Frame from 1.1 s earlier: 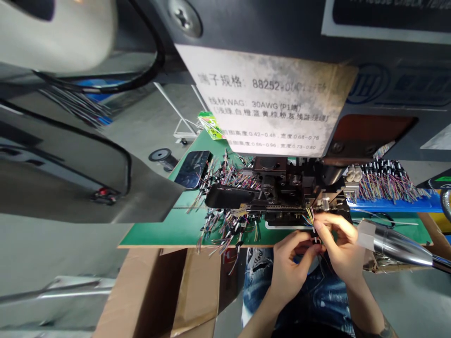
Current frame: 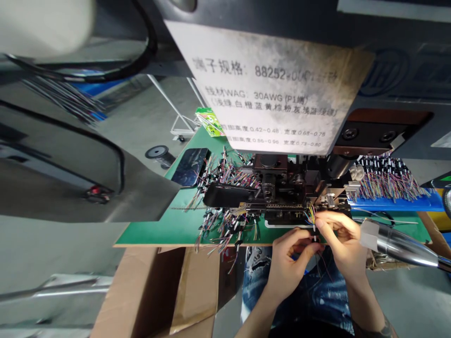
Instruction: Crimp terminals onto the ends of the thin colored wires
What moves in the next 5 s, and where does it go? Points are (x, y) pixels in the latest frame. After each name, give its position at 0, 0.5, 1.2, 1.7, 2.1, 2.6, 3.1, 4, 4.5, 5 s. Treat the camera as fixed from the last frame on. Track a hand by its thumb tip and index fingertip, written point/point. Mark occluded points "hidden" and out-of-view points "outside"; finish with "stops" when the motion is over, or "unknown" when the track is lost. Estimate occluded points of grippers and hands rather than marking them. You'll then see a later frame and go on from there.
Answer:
black-sleeved colored wire harness: (315, 236) (314, 241) (315, 238) (313, 243) (314, 236) (313, 246) (316, 236) (314, 239) (314, 237) (313, 244)
left hand: (320, 242)/(320, 245) (323, 251)/(313, 253) (319, 245)/(317, 246) (320, 251)/(316, 254) (316, 241)/(319, 242) (318, 254)/(314, 259) (317, 240)/(321, 242) (316, 245)/(316, 249) (317, 241)/(316, 245) (318, 251)/(314, 256)
right hand: (315, 221)/(310, 218) (314, 225)/(313, 225) (316, 221)/(310, 219) (316, 227)/(315, 227) (314, 220)/(311, 217) (314, 230)/(314, 236) (317, 221)/(313, 217) (316, 223)/(312, 222) (315, 221)/(309, 219) (316, 229)/(316, 228)

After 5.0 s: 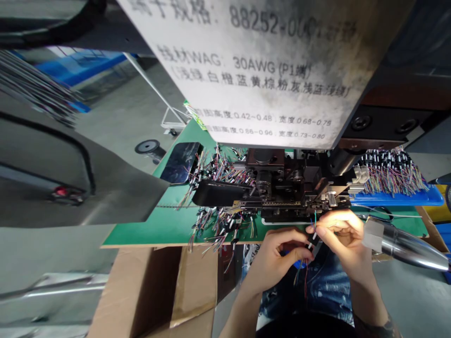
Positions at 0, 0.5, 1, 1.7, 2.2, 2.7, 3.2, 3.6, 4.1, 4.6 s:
black-sleeved colored wire harness: (312, 242) (313, 233) (311, 247) (313, 232) (310, 244) (311, 233) (309, 235) (312, 235) (313, 235) (318, 259)
left hand: (317, 249)/(313, 254) (314, 237)/(315, 241) (314, 253)/(312, 259) (312, 235)/(315, 239) (313, 248)/(313, 255) (311, 239)/(313, 241) (310, 243)/(312, 246) (314, 242)/(315, 245) (312, 241)/(315, 243) (319, 262)/(317, 263)
right hand: (315, 226)/(315, 226) (314, 218)/(308, 215) (313, 231)/(313, 236) (315, 217)/(311, 213) (313, 229)/(313, 233) (312, 217)/(308, 214) (313, 222)/(309, 220) (315, 219)/(311, 217) (315, 217)/(310, 214) (324, 258)/(324, 243)

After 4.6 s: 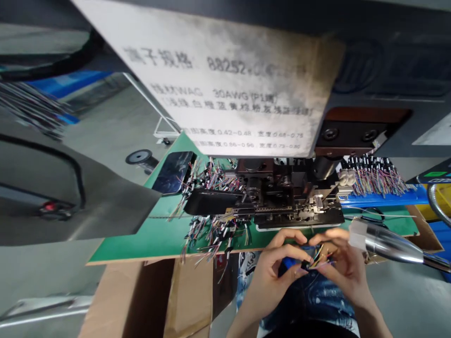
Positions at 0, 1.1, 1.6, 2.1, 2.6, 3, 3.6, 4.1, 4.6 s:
black-sleeved colored wire harness: hidden hidden hidden hidden (231, 264) (232, 259) (313, 270) (313, 289) (316, 267)
left hand: (312, 266)/(312, 267) (297, 277)/(302, 281) (238, 249)/(245, 253) (224, 243)/(228, 240) (225, 242)/(229, 240) (223, 239)/(227, 239) (220, 245)/(223, 243) (314, 304)/(305, 302) (301, 268)/(301, 255)

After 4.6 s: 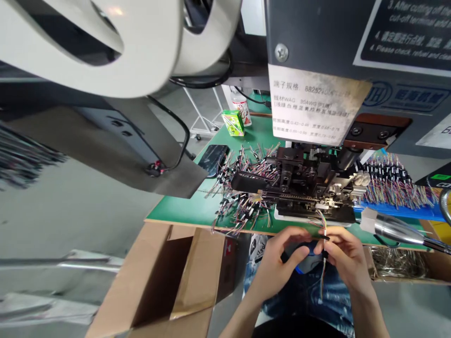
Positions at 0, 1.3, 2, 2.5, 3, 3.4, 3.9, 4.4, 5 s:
black-sleeved colored wire harness: (325, 252) (324, 254) (319, 248) (320, 249) (317, 249) (316, 249) (313, 256) (325, 245) (320, 240)
left hand: (312, 248)/(312, 240) (328, 239)/(324, 242) (320, 228)/(310, 235) (325, 240)/(316, 246) (319, 238)/(310, 243) (320, 235)/(312, 240) (308, 253)/(308, 263) (321, 239)/(321, 247) (318, 239)/(324, 238)
right hand: (322, 243)/(317, 235) (321, 248)/(315, 250) (314, 252)/(313, 254) (318, 251)/(317, 251) (313, 252)/(313, 252) (316, 254)/(314, 254) (318, 257)/(306, 260) (324, 247)/(324, 241) (323, 241)/(318, 232)

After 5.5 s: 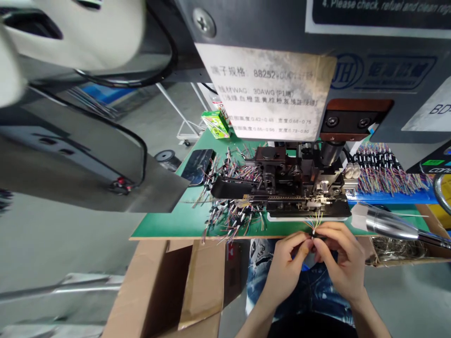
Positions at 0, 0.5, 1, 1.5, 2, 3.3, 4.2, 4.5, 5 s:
black-sleeved colored wire harness: (313, 237) (313, 227) (310, 224) (309, 222) (310, 227) (312, 228) (312, 235) (312, 227) (311, 225)
left hand: (318, 236)/(312, 261) (322, 227)/(324, 250) (314, 224)/(322, 237) (314, 222)/(323, 236) (315, 229)/(321, 251) (315, 228)/(321, 250) (316, 237)/(320, 261) (316, 227)/(321, 248) (315, 226)/(319, 245)
right hand: (317, 239)/(314, 233) (316, 218)/(313, 214) (312, 213)/(309, 212) (311, 212)/(307, 211) (313, 215)/(311, 212) (315, 215)/(311, 214) (315, 221)/(314, 226) (315, 214)/(313, 213) (312, 211)/(309, 211)

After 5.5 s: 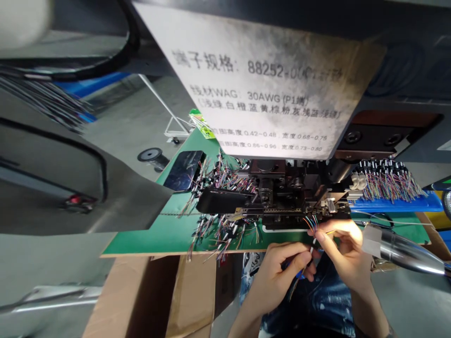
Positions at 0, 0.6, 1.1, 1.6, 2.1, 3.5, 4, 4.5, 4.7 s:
black-sleeved colored wire harness: (313, 246) (311, 239) (313, 248) (311, 238) (311, 246) (311, 243) (312, 239) (311, 238) (311, 235)
left hand: (315, 248)/(315, 276) (311, 242)/(315, 267) (312, 251)/(311, 280) (307, 243)/(311, 268) (308, 249)/(309, 279) (304, 245)/(308, 269) (304, 242)/(312, 255) (301, 240)/(313, 241) (303, 241)/(316, 243)
right hand: (316, 233)/(315, 233) (313, 226)/(310, 225) (318, 236)/(315, 235) (313, 226)/(308, 222) (315, 232)/(314, 239) (317, 232)/(314, 229) (317, 228)/(314, 228) (317, 232)/(315, 229) (316, 228)/(314, 223)

